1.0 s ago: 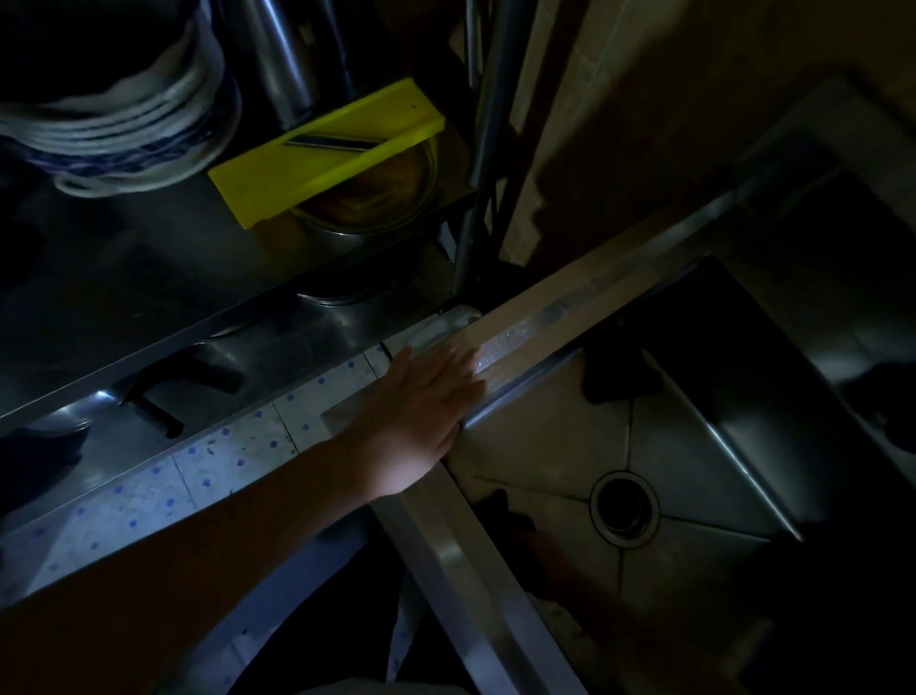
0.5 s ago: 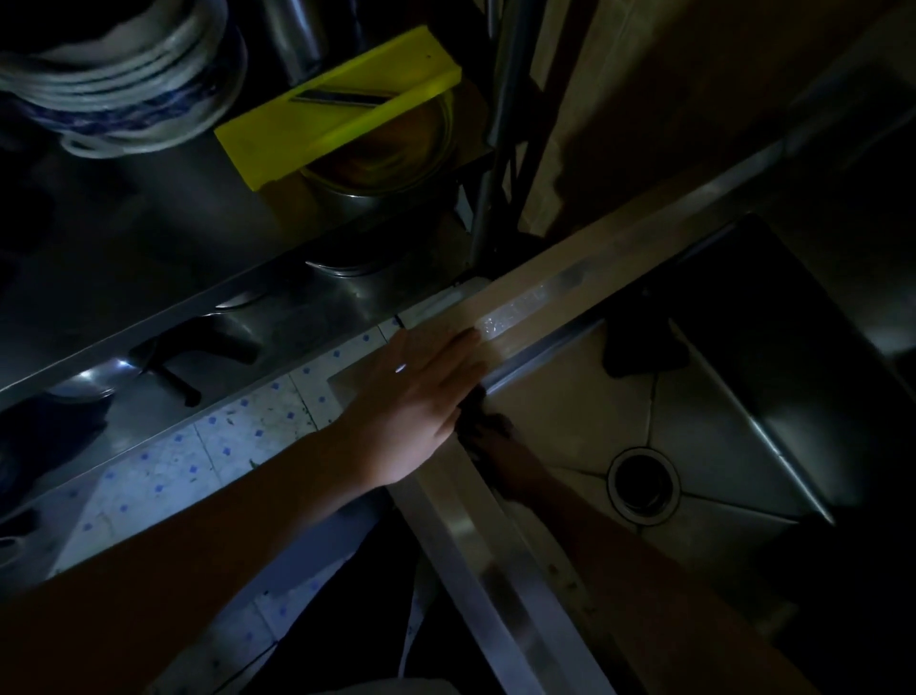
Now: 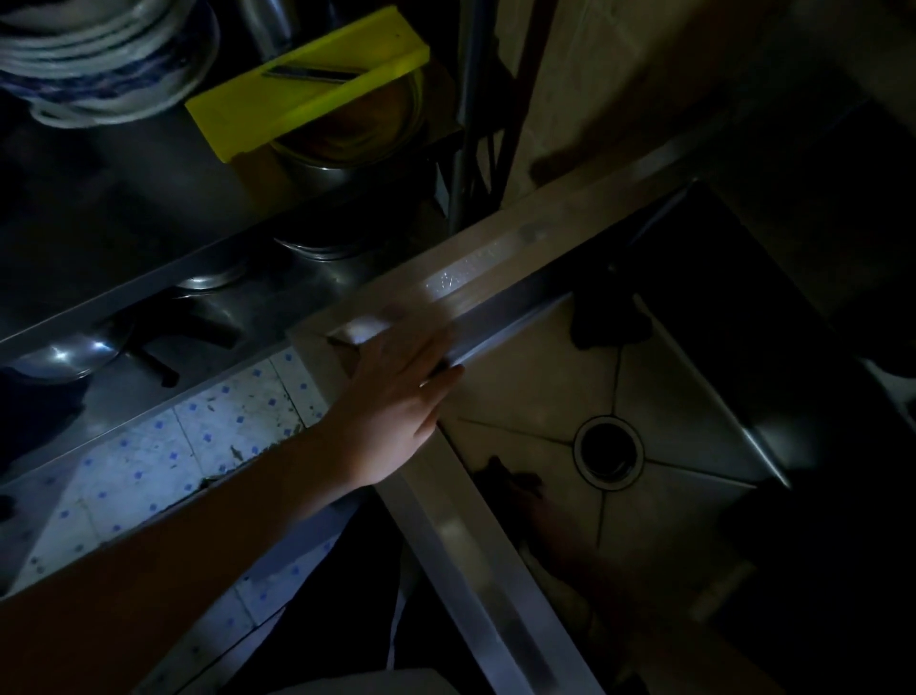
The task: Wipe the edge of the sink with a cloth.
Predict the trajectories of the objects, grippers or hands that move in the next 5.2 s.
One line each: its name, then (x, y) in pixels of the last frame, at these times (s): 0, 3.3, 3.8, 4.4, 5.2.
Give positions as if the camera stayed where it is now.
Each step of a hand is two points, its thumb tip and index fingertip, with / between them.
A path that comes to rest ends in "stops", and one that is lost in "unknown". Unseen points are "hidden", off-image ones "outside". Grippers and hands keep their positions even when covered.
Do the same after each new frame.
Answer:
gray cloth: (504, 492) (656, 607) (659, 603) (621, 636) (647, 571)
left hand: (428, 413)/(448, 371) (583, 651)/(581, 583) (601, 634)/(600, 573) (603, 639)/(602, 589) (592, 606)/(595, 556)
right hand: (497, 509)/(492, 459) (652, 616)/(653, 588) (677, 600)/(672, 575) (635, 633)/(623, 612) (676, 590)/(677, 581)

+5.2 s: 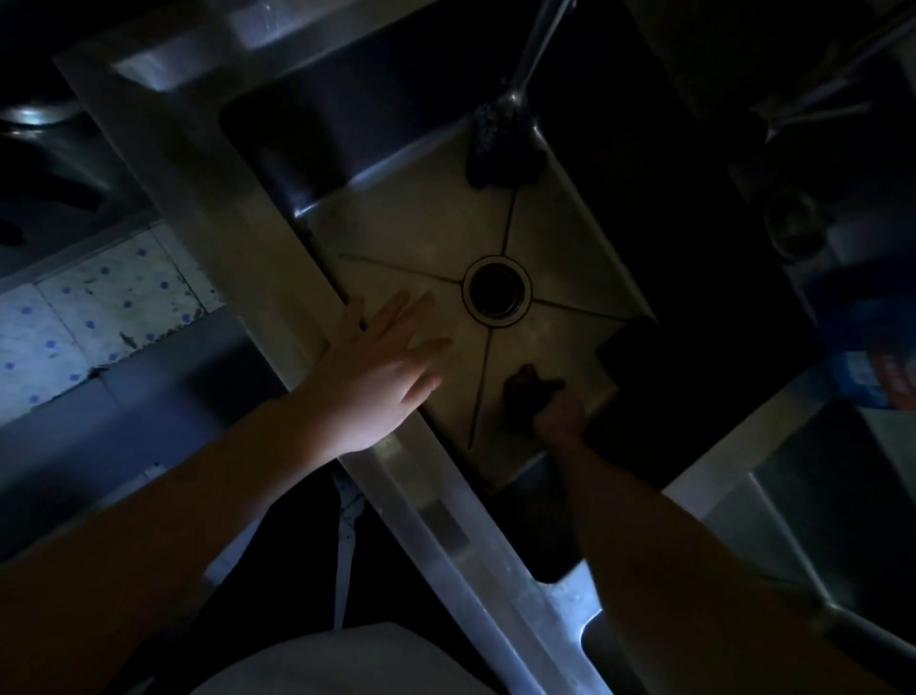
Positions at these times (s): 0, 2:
gray cloth: (527, 397) (455, 417)
left hand: (435, 374)/(446, 338) (356, 107)/(409, 84)
right hand: (549, 408)/(553, 404) (478, 422)/(475, 421)

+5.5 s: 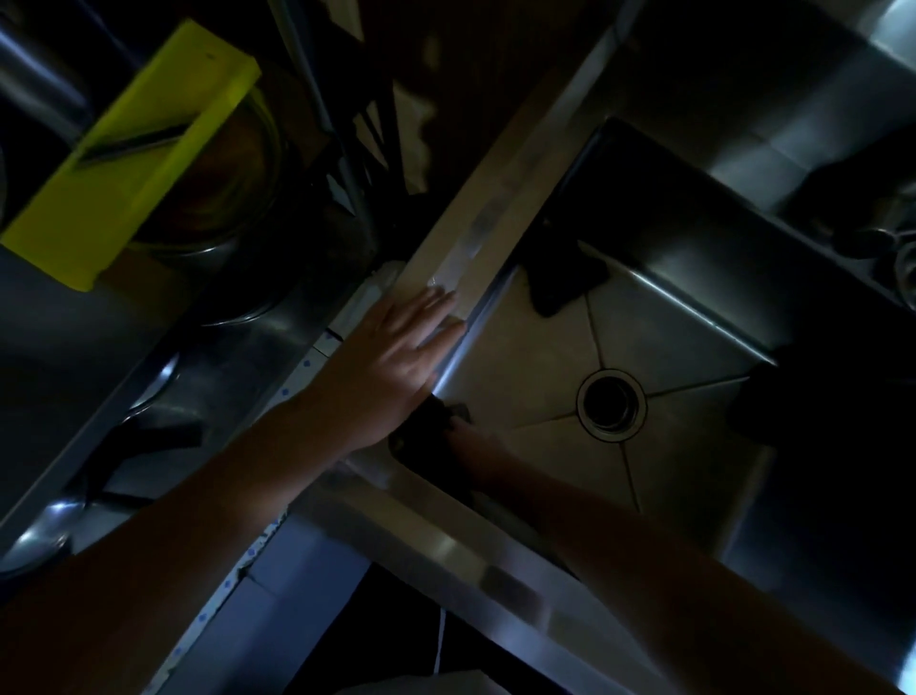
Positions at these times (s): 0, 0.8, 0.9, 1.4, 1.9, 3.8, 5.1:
gray cloth: (428, 431) (492, 429) (497, 450) (646, 449) (577, 435) (634, 535) (501, 216)
left hand: (424, 366)/(455, 320) (469, 338)/(489, 292) (482, 339)/(503, 292) (484, 343)/(504, 292) (519, 368)/(543, 319) (586, 587)/(581, 532) outside
right hand: (439, 446)/(433, 436) (519, 458)/(497, 433) (527, 472)/(505, 453) (650, 468)/(650, 474) (604, 462)/(594, 447) (681, 570)/(672, 553) (585, 342)/(520, 303)

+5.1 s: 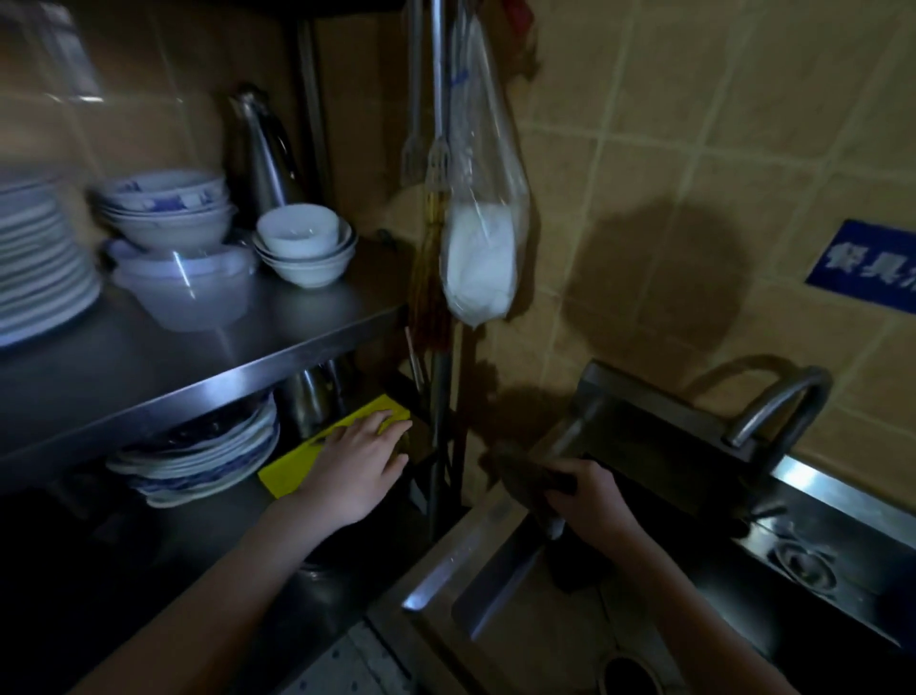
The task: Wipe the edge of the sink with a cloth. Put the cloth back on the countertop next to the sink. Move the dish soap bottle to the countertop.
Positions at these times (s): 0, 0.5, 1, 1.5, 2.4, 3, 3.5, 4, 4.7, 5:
gray cloth: (527, 480) (436, 389) (357, 300) (297, 271) (324, 312) stops
left hand: (408, 451)/(410, 414) (299, 381)/(302, 349) (242, 312)/(244, 281) (235, 291)/(240, 261) (392, 325)/(399, 299) (566, 391)/(576, 368) (694, 482)/(711, 464) (824, 533)/(844, 516) outside outside
right hand: (550, 492)/(528, 476) (464, 387)/(445, 383) (382, 293)/(361, 289) (322, 263)/(306, 252) (456, 350)/(451, 319) (693, 473)/(693, 427) (872, 603)/(883, 559) outside outside outside

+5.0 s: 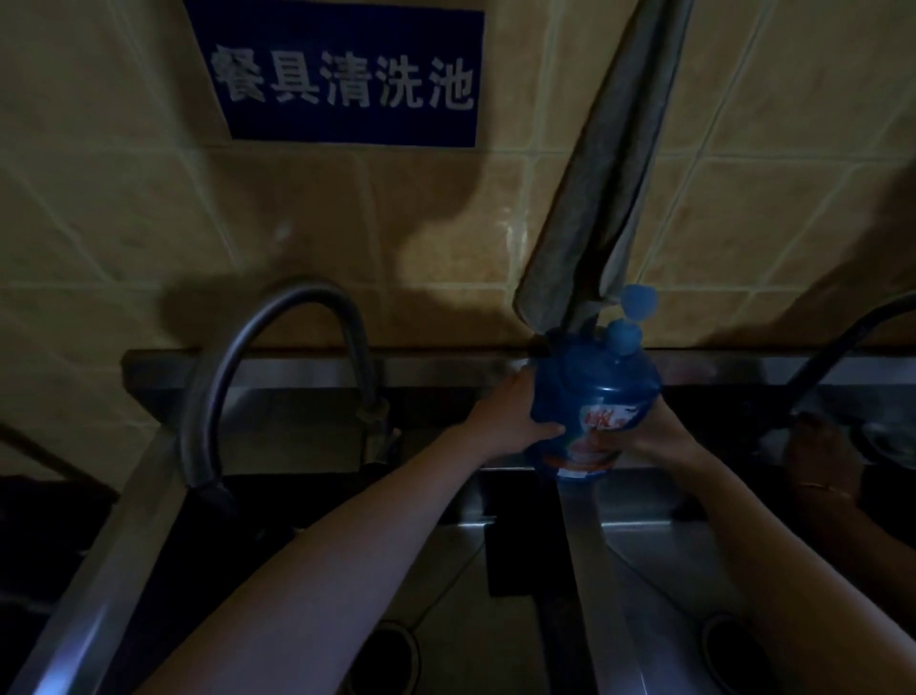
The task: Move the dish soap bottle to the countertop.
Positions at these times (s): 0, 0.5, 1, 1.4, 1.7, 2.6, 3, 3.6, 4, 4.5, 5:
blue dish soap pump bottle: (591, 403) (593, 402) (558, 418) (515, 489) (426, 615) hidden hidden hidden hidden hidden hidden
left hand: (566, 427)/(548, 363) (584, 429)/(555, 356) (547, 453)/(516, 363) (501, 536)/(462, 403) (396, 672)/(350, 487) unknown
right hand: (589, 439)/(597, 382) (598, 445)/(595, 385) (560, 469)/(574, 385) (514, 574)/(535, 439) outside/(476, 501) unknown

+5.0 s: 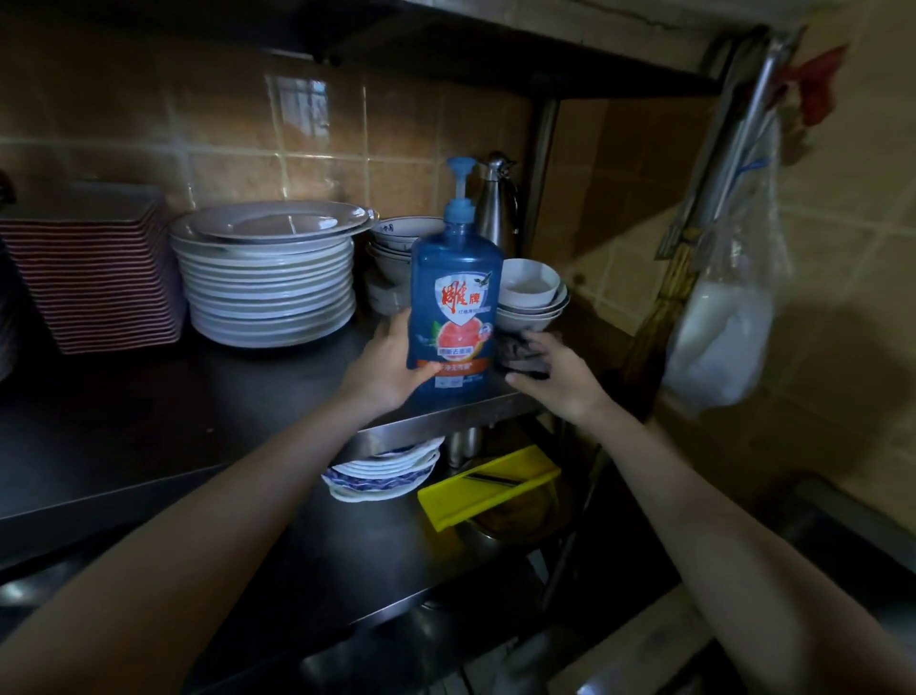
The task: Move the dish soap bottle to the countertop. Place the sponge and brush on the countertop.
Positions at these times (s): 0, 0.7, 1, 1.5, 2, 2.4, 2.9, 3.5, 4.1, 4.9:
left hand: (438, 364)/(413, 307) (525, 477)/(518, 447) (570, 497)/(566, 468) (659, 524)/(658, 496) (772, 586)/(773, 561) (867, 680)/(869, 661) outside outside outside outside/(773, 692)
right hand: (506, 378)/(521, 334) (622, 523)/(623, 470) (666, 549)/(665, 497) (766, 607)/(766, 552) outside/(905, 656) outside outside outside outside outside

